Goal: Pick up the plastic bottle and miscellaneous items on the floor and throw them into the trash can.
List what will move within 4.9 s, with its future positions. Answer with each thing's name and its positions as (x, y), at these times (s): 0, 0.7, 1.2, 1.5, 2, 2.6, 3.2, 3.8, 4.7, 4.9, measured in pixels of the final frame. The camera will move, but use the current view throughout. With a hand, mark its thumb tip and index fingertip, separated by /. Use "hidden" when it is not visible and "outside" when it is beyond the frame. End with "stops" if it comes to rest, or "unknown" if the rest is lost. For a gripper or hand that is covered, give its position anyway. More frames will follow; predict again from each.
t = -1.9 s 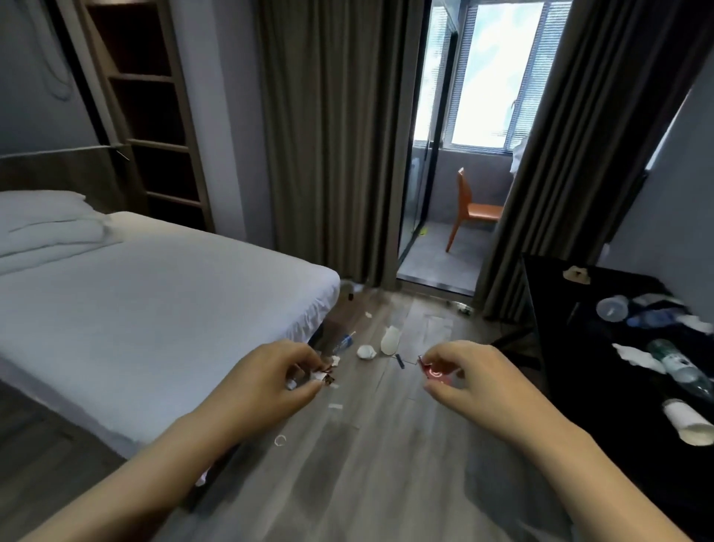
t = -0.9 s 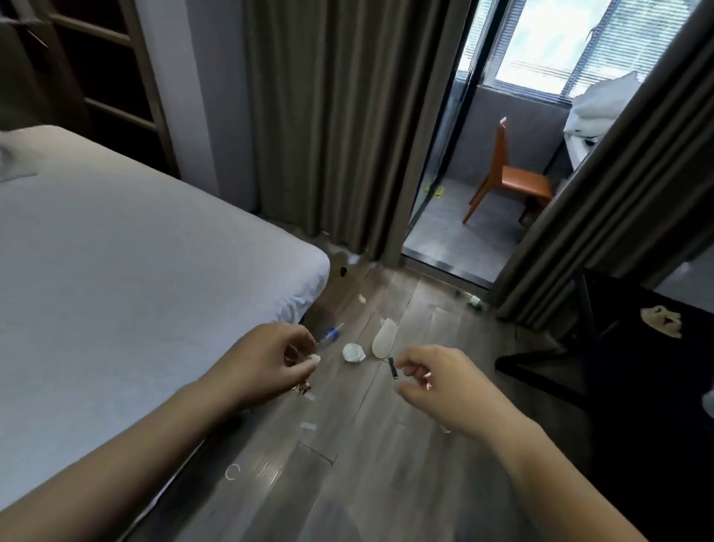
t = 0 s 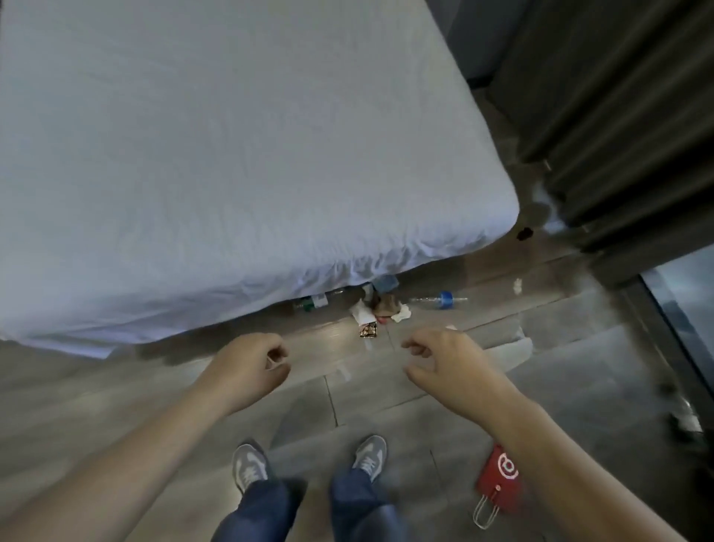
clear plastic bottle with green cap and label: (317, 301) (317, 301) (317, 301) (317, 301) (317, 301) (317, 301) (317, 301) (323, 300) (326, 318) (326, 320)
white plastic ring: (257, 349) (257, 349) (257, 349) (257, 349) (257, 349) (264, 350) (323, 350) (345, 357) stops
left hand: (291, 363)/(287, 359) (259, 367)/(256, 363) (252, 356)/(249, 352) (244, 360)/(241, 357) (246, 365)/(242, 360) (237, 369)/(233, 366) (280, 353)/(277, 351) (327, 323)/(325, 305) (327, 334)/(318, 320) (327, 338)/(316, 321)
right hand: (403, 361)/(397, 339) (305, 353)/(303, 345) (289, 355)/(283, 349) (282, 357)/(276, 352) (283, 355)/(275, 349) (283, 357)/(270, 349) (339, 354)/(331, 345) (365, 341)/(366, 332) (365, 343)/(366, 342) (363, 339)/(367, 323)

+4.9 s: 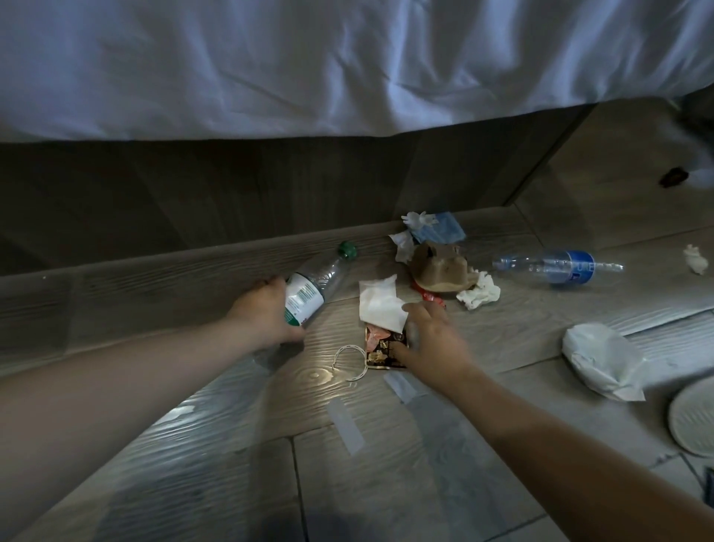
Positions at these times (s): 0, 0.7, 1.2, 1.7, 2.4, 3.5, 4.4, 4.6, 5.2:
clear plastic bottle with green cap and label: (306, 295) (306, 296) (306, 297) (305, 296) (295, 306) stops
crumpled white tissue: (480, 292) (480, 292) (470, 293) (449, 354) (437, 357) hidden (415, 392) (421, 391) (404, 341)
crumpled brown paper: (441, 268) (422, 265) (393, 294) stops
translucent white strip: (346, 426) (346, 426) (346, 426) (346, 426) (366, 371) (386, 339) stops
left hand: (305, 334)/(282, 293) (306, 329)/(279, 293) (305, 330)/(282, 294) (304, 331)/(282, 294) (295, 343)/(271, 305) stops
right hand: (395, 342)/(403, 303) (410, 289)/(433, 255) (407, 316)/(445, 290) (371, 378)/(390, 350) (363, 407)/(358, 381) (397, 344)/(406, 331) (404, 401)/(410, 372) (404, 409)/(410, 380) (389, 351)/(397, 338)

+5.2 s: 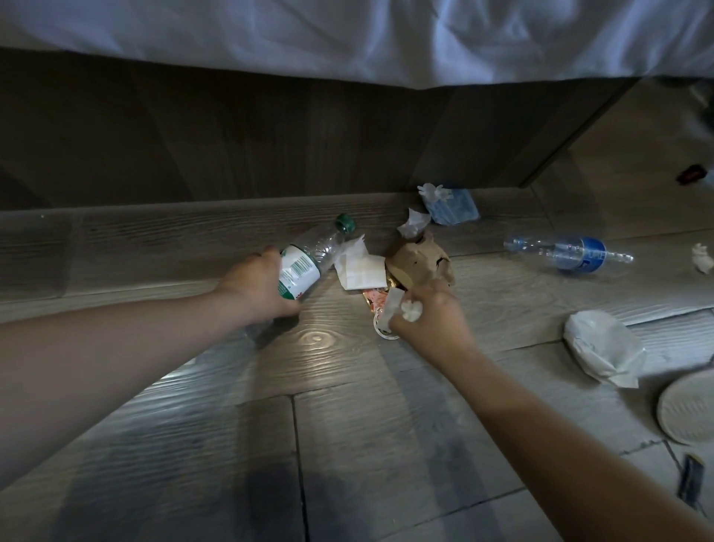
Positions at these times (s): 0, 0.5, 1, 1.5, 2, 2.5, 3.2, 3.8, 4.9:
white plastic ring: (386, 325) (386, 325) (386, 325) (386, 325) (386, 325) (376, 368) hidden hidden hidden
black and gold snack wrapper: (380, 301) (373, 297) (385, 304) (389, 297) (407, 304) (382, 346) (375, 350) (377, 336) hidden
crumpled white tissue: (412, 311) (403, 321) (395, 330) (399, 318) (425, 322) (387, 364) (386, 367) (403, 345) hidden
folded white napkin: (360, 266) (360, 266) (360, 266) (360, 266) (360, 266) (360, 266) (360, 266) (360, 266) (352, 252)
right hand: (395, 320)/(404, 309) (369, 306)/(395, 268) (374, 325)/(400, 290) (382, 329)/(403, 296) (404, 334)/(417, 296) (369, 378)/(395, 328) (366, 378)/(392, 337) (379, 361)/(404, 326) (351, 271)/(375, 255)

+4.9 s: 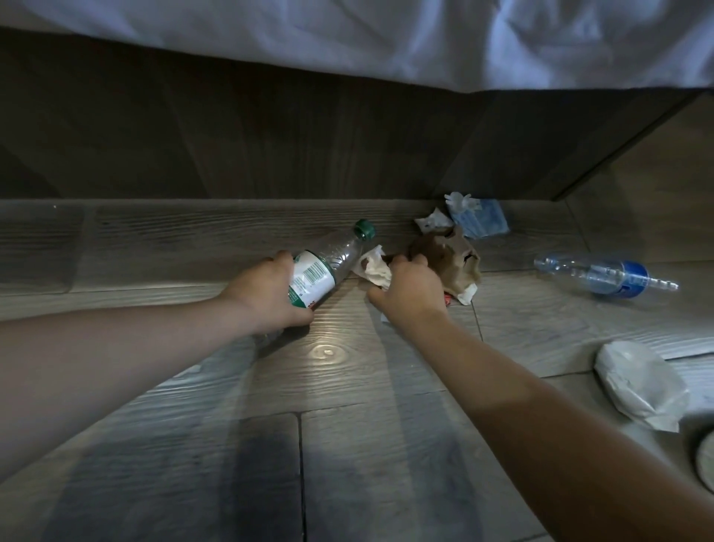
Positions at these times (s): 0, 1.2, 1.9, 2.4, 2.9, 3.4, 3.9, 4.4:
clear plastic bottle with green cap and label: (314, 277) (314, 276) (331, 300) (453, 205) hidden hidden hidden hidden
black and gold snack wrapper: hidden (434, 225) (522, 363) outside hidden hidden hidden hidden
crumpled white tissue: hidden (445, 243) (550, 396) outside hidden hidden hidden hidden
crumpled brown paper: (452, 260) (436, 262) (480, 389) (709, 314) hidden hidden hidden hidden
folded white napkin: (374, 267) (428, 237) (507, 376) outside hidden hidden hidden hidden
left hand: (311, 313)/(291, 274) (312, 312)/(291, 272) (335, 344)/(310, 304) (490, 262)/(425, 214) unknown
right hand: (369, 283)/(395, 266) (421, 269)/(457, 224) (458, 395)/(500, 357) (681, 312)/(709, 311) unknown

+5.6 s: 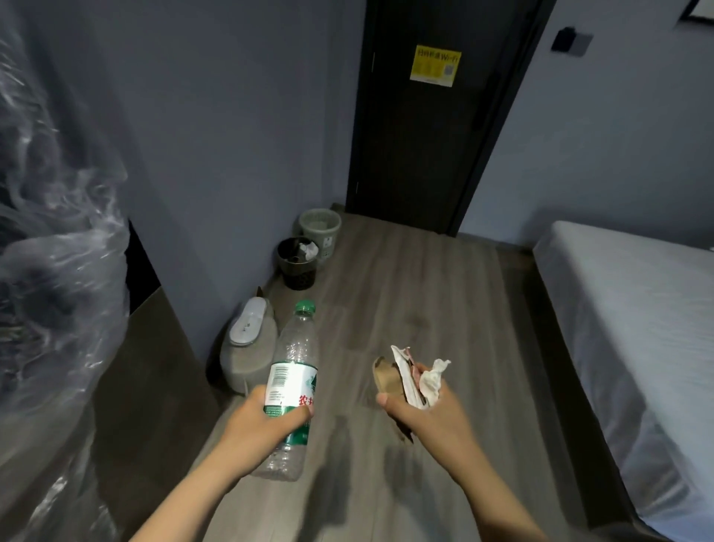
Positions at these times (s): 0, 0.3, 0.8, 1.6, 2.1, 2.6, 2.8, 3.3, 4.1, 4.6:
clear plastic bottle with green cap and label: (291, 389) (294, 312) (321, 219) (296, 155) (291, 163) (295, 189) (295, 204) (292, 226) (291, 234) (305, 218)
black and gold snack wrapper: (415, 372) (399, 296) (393, 207) (353, 156) (338, 149) hidden hidden hidden (306, 237) hidden
crumpled white tissue: (433, 381) (412, 301) (403, 209) (360, 155) (344, 149) (326, 174) (323, 194) (316, 227) (310, 242) hidden
crumpled brown paper: (390, 386) (378, 302) (381, 209) (344, 156) (333, 150) (320, 178) (317, 198) (311, 231) (307, 247) hidden
folded white napkin: (405, 375) (390, 291) (389, 199) (347, 149) (335, 145) (321, 173) (318, 193) (311, 225) (300, 231) hidden
left hand: (311, 410)/(298, 397) (310, 325)/(300, 325) (335, 220)/(322, 229) (307, 159)/(299, 161) (300, 165)/(289, 167) (303, 188)/(288, 193) (303, 203)/(290, 208) (300, 228)/(289, 228) (298, 235)/(289, 236) (310, 217)/(299, 220)
right hand: (380, 401)/(392, 369) (372, 315)/(384, 307) (376, 216)/(384, 219) (341, 160)/(348, 161) (331, 151)/(337, 156) (322, 179)/(323, 178) (317, 197)/(320, 198) (305, 226)/(315, 234) (310, 241)/(313, 241) (327, 224)/(329, 225)

